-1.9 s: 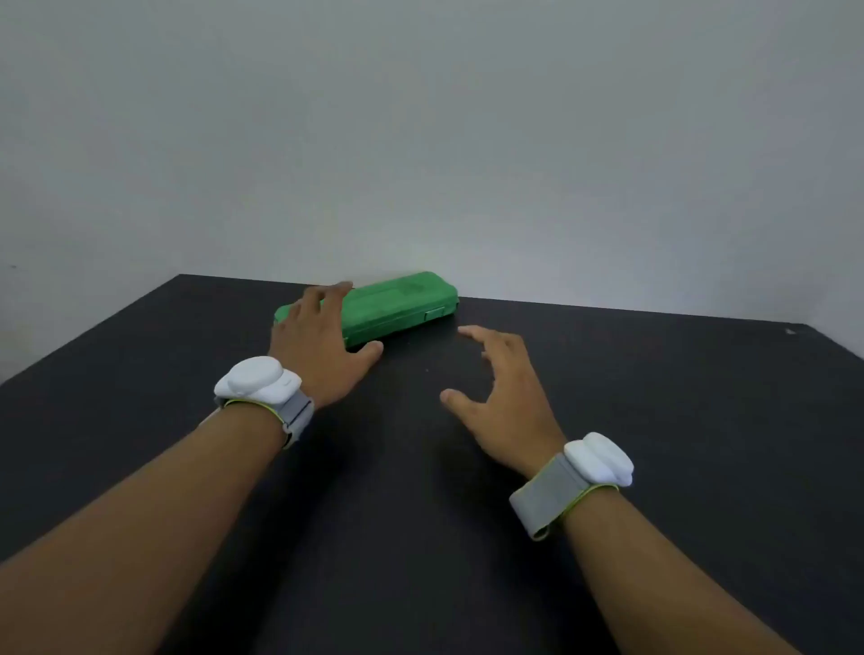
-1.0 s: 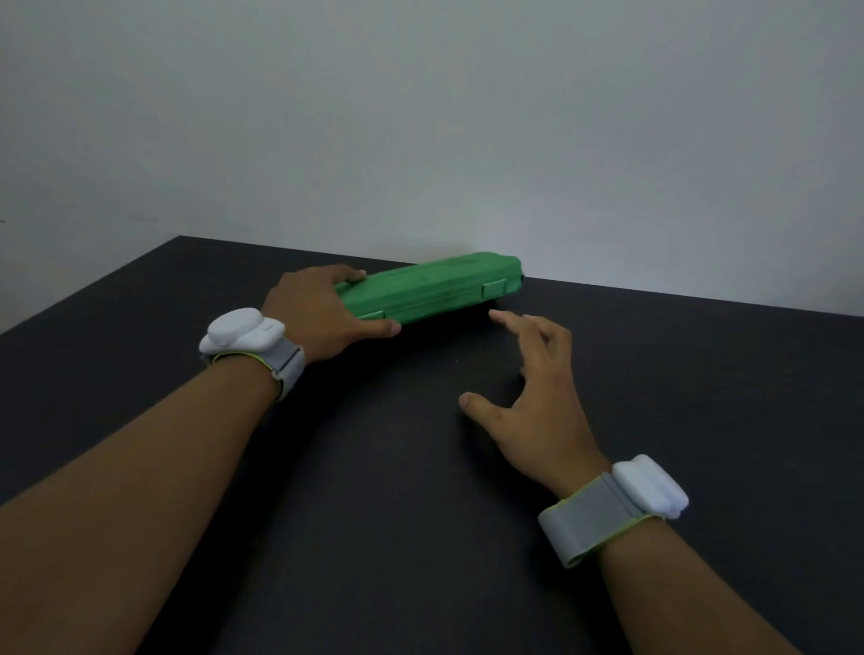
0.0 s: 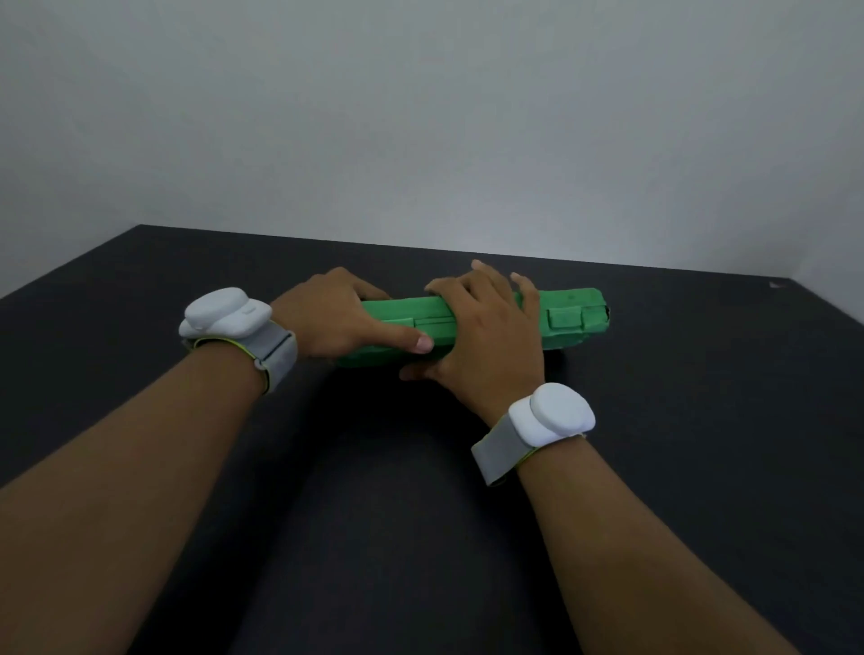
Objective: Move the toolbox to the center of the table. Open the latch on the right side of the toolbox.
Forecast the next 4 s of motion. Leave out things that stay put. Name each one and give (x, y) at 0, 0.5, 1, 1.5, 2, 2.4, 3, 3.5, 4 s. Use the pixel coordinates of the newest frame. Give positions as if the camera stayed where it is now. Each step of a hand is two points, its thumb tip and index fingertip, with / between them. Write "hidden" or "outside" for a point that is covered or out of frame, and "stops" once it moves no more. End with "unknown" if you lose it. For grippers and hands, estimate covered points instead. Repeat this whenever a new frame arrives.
green plastic toolbox: (467, 325) (481, 339) (491, 352) (494, 351) (494, 351) (495, 354) (453, 355) (449, 341) (447, 342)
left hand: (436, 339)/(416, 328) (431, 354)/(408, 334) (432, 367)/(414, 329) (426, 362)/(410, 314) (422, 304)/(401, 334) (412, 278)/(391, 330) (363, 274)/(366, 309) (539, 369)/(540, 337) (540, 354)/(520, 335)
right hand: (400, 373)/(432, 297) (404, 377)/(445, 324) (413, 385)/(457, 339) (412, 380)/(455, 338) (416, 385)/(457, 337) (476, 387)/(485, 329) (517, 391)/(550, 344) (521, 375)/(548, 346) (522, 372)/(552, 346)

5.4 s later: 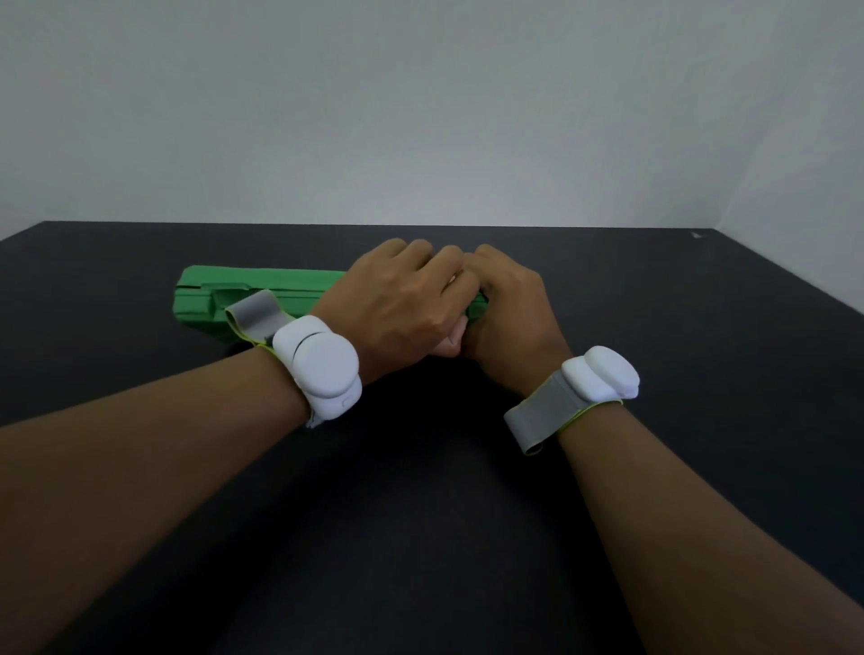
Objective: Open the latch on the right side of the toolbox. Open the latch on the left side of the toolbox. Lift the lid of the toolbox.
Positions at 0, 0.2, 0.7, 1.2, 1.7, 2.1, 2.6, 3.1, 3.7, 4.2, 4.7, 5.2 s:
green plastic toolbox: (331, 303) (331, 303) (332, 299) (333, 304) (331, 313) (350, 311) (376, 307) (381, 295) (384, 293) (388, 293) (387, 295) (392, 279)
left hand: (446, 294)/(432, 288) (450, 298)/(441, 284) (447, 309)/(460, 269) (456, 306)/(463, 287) (408, 276)/(391, 274) (249, 254)/(250, 290) (273, 276)/(269, 271) (285, 287)/(262, 239) (281, 282)/(261, 240) (242, 267)/(263, 241) (270, 249)/(254, 268) (304, 308)/(257, 230)
right hand: (455, 304)/(457, 303) (457, 304)/(460, 304) (432, 313)/(453, 289) (447, 311)/(457, 292) (415, 343)/(438, 294) (432, 334)/(452, 291) (454, 345)/(462, 285) (471, 354)/(471, 277) (473, 351)/(473, 273) (471, 304)/(521, 245) (471, 270)/(535, 273) (466, 309)/(492, 231)

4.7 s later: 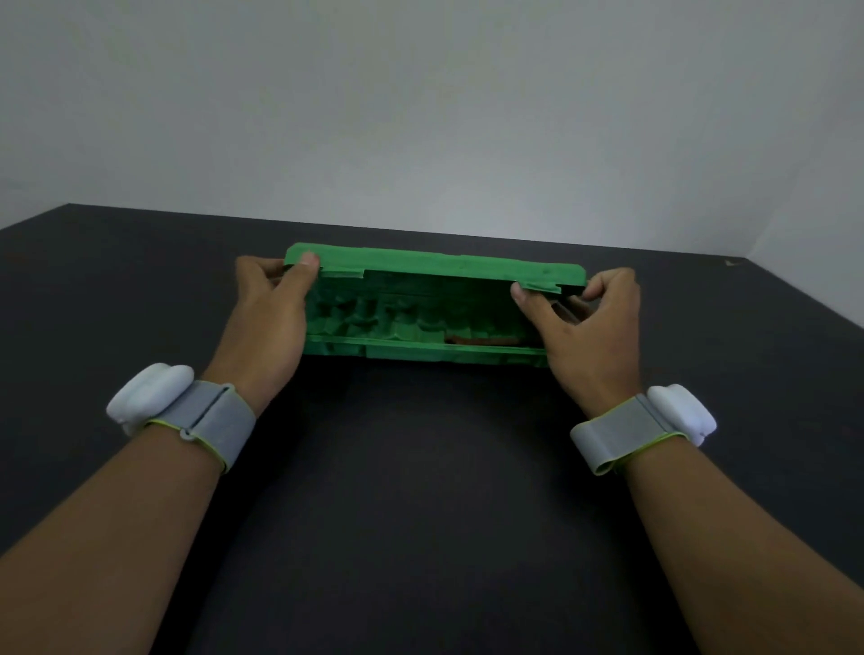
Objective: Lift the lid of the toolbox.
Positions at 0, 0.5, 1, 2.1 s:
green plastic toolbox: (432, 307) (434, 289) stops
left hand: (316, 250)/(293, 268) (340, 313)/(298, 229) (396, 287)/(351, 246) (411, 283)/(365, 260)
right hand: (522, 286)/(586, 293) (507, 325)/(541, 247) (471, 315)/(490, 273) (472, 299)/(490, 286)

